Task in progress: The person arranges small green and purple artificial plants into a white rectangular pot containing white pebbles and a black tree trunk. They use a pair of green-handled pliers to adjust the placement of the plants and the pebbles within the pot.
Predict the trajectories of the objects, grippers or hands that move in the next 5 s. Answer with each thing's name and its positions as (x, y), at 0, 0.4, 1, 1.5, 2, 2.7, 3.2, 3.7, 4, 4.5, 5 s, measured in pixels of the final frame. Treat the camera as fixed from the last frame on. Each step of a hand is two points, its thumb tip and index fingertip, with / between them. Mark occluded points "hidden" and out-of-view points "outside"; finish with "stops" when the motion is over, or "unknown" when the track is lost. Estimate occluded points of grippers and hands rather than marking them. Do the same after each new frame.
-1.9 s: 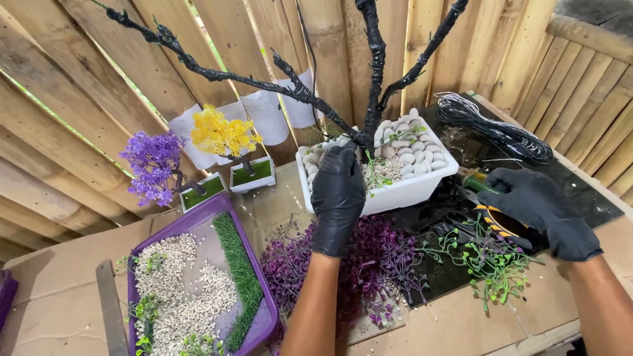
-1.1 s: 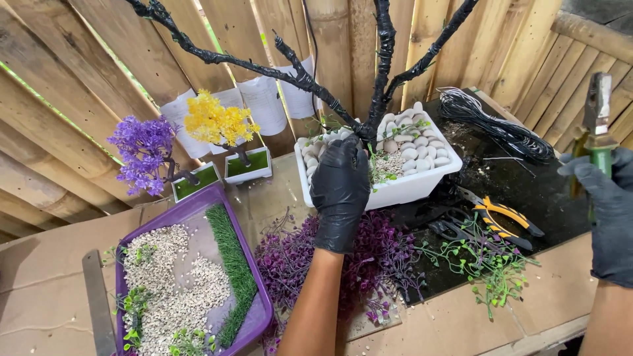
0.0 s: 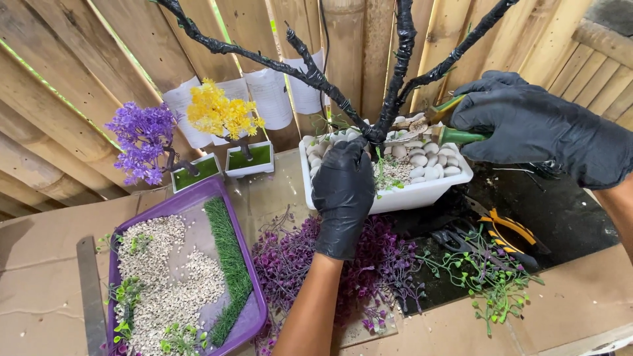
green-handled pliers: (441, 124) (438, 127) (438, 122) (439, 125) (439, 131) (436, 131) (436, 136) (440, 134) (432, 140) (424, 141) (408, 144)
left hand: (363, 151)/(363, 141) (370, 152)/(363, 144) (371, 155)/(367, 141) (372, 158)/(366, 140) (372, 158)/(371, 142) (368, 159)/(369, 140) (366, 160)/(372, 154) (365, 152)/(360, 137) (367, 155)/(366, 141) stops
right hand: (464, 147)/(452, 132) (462, 151)/(452, 134) (464, 148)/(449, 121) (453, 149)/(435, 106) (445, 140)/(414, 118) (460, 140)/(414, 120) (452, 131)/(415, 123) (470, 135)/(415, 122) (454, 144)/(419, 132) (440, 149)/(415, 133) (425, 154)/(421, 138)

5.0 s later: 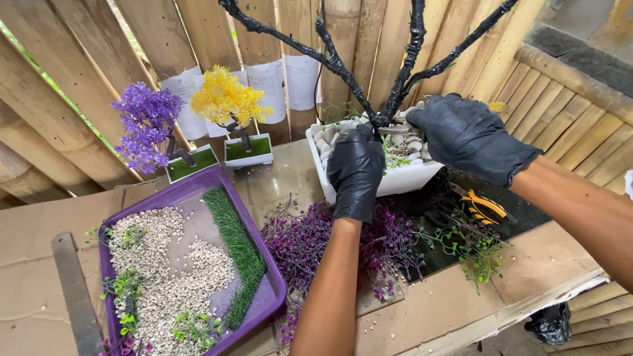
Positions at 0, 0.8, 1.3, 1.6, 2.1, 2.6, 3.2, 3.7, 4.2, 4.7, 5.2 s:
green-handled pliers: (409, 130) (409, 130) (418, 129) (421, 129) (422, 131) (419, 131) (470, 116) (513, 141) (478, 175) (481, 179) (520, 162)
left hand: (372, 140)/(373, 130) (372, 144)/(378, 135) (366, 143)/(366, 128) (374, 138)/(370, 125) (372, 142)/(371, 128) (378, 143)/(374, 126) (375, 132)/(371, 129) (373, 129)/(367, 125) (375, 125)/(370, 122) stops
right hand: (425, 138)/(420, 125) (412, 133)/(420, 121) (408, 137)/(414, 120) (406, 136)/(416, 124) (415, 120)/(425, 122) (413, 120)/(421, 120) (492, 128)/(466, 132) (508, 160)/(486, 134) (458, 192)/(466, 177) (466, 169)/(475, 175) (391, 120)/(391, 112)

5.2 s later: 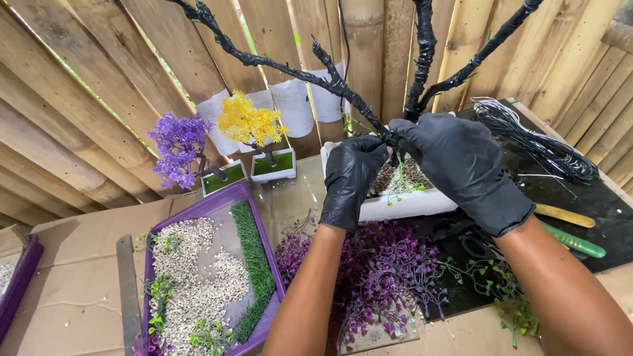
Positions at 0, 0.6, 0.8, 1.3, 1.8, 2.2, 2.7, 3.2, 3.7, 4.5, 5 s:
left hand: (391, 143)/(386, 137) (389, 143)/(384, 136) (386, 144)/(381, 139) (388, 144)/(386, 141) (387, 141)/(387, 139) (379, 147)/(381, 145) (377, 144)/(377, 139) (387, 210)/(361, 149) (376, 208)/(366, 158) (378, 258)/(369, 216) (391, 318)/(402, 280)
right hand: (400, 142)/(402, 132) (396, 144)/(398, 134) (396, 144)/(398, 135) (393, 147)/(395, 132) (394, 148)/(396, 132) (423, 144)/(392, 121) (435, 133)/(434, 126) (440, 136)/(445, 128) (448, 130)/(450, 121) (463, 145)/(455, 131) (485, 235)/(471, 204)

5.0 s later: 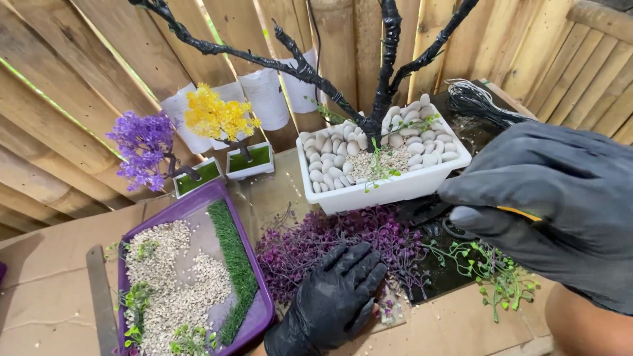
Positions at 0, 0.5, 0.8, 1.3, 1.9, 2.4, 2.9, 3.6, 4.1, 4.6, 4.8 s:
small green plant sprig: hidden (434, 243) (452, 218) (391, 268) (377, 239) (399, 251) (378, 141) (371, 134) stops
left hand: (375, 304)/(384, 265) (373, 306)/(382, 266) (371, 305)/(380, 268) (371, 292)/(365, 254) (356, 227)/(359, 227) (392, 248)/(394, 248) (349, 139)/(342, 160) (352, 135)/(351, 139) stops
right hand: (457, 213)/(442, 182) (445, 246)/(447, 251) (472, 229)/(477, 220) (392, 271)/(405, 268) (393, 262)/(391, 245) (411, 245)/(402, 237) (396, 145)/(403, 121) (385, 134)/(386, 122) stops

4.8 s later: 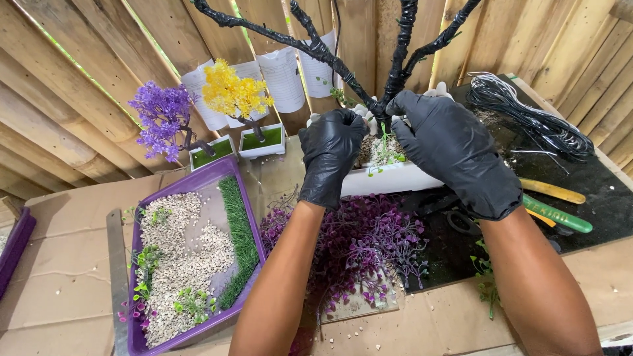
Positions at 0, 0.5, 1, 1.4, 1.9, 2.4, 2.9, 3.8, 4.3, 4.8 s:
small green plant sprig: (380, 119) (382, 119) (382, 120) (381, 119) (358, 148) stops
left hand: (363, 117)/(359, 120) (367, 114)/(364, 121) (367, 114)/(367, 122) (367, 112)/(366, 123) (328, 105)/(332, 112) (330, 145)/(333, 136) (347, 304)/(352, 258) (327, 311)/(326, 290) (400, 270)/(409, 266) (413, 248)/(418, 221)
right hand: (393, 120)/(396, 111) (394, 116)/(394, 112) (390, 119)/(386, 107) (390, 122)/(386, 110) (407, 118)/(396, 107) (454, 94)/(443, 91) (435, 232)/(402, 193) (510, 218)/(505, 210) (499, 179)/(493, 174) (554, 147)/(564, 147)

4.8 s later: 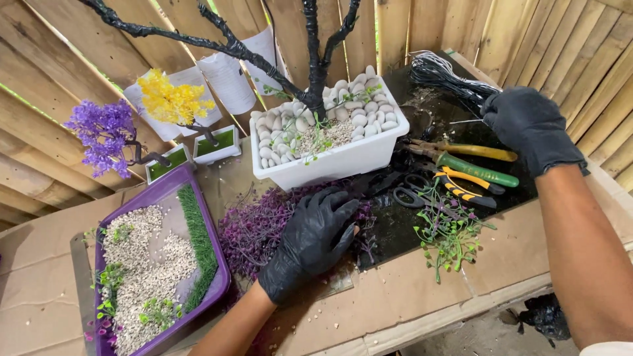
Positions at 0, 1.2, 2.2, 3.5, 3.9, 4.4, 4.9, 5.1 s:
short piece of wire: (469, 121) (457, 125) (460, 116) (449, 114) (442, 120) (436, 123) (428, 121) (426, 126)
right hand: (483, 115)/(493, 114) (476, 123)/(479, 128) (480, 113)/(472, 114) (467, 109)/(462, 109) (457, 116)/(450, 115) (450, 114)/(447, 116) (444, 114)/(439, 116) (440, 122)/(436, 123)

